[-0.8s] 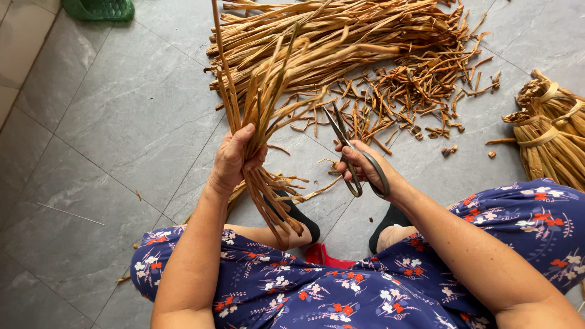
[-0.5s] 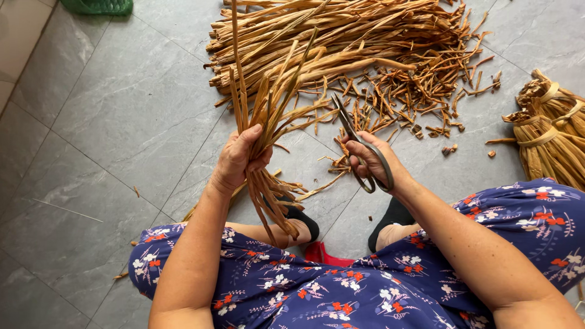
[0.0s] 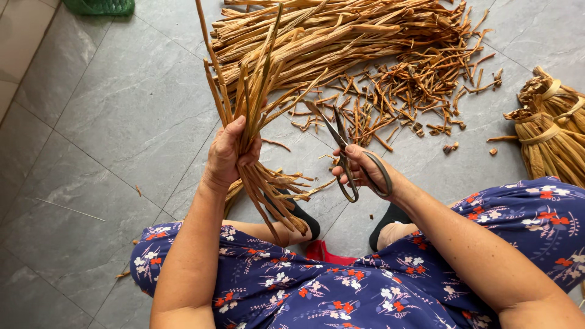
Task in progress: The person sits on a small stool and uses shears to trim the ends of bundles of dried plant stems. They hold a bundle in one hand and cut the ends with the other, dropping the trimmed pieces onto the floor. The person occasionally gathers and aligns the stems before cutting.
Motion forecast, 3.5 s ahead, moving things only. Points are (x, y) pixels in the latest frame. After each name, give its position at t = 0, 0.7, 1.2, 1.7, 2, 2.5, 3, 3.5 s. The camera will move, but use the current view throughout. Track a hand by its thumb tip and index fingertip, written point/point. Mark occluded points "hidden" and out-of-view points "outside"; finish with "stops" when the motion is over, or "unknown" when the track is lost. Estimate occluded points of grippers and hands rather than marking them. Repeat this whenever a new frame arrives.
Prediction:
metal shears: (349, 154) (357, 138) (354, 117) (377, 113) (393, 99) (409, 125) (408, 99) (451, 45)
handful of dried plant stems: (245, 137) (228, 137) (72, 176) (215, 201) (215, 196) (215, 192) (227, 198) (255, 244)
small pile of dried plant stems: (233, 192) (233, 192) (233, 192) (233, 192) (233, 192) (229, 189) (242, 198) (267, 244)
left hand: (240, 116)/(263, 104) (211, 118)/(244, 101) outside (192, 214)/(201, 210) (205, 204)/(217, 209) (236, 143)/(210, 145) (277, 175)/(251, 143) (284, 196)/(253, 182)
right hand: (351, 147)/(338, 154) (357, 125)/(344, 132) (353, 111)/(345, 118) (374, 104)/(368, 110) (390, 99)/(383, 107) (378, 112)/(372, 114) (405, 95)/(396, 102) (459, 48)/(446, 53)

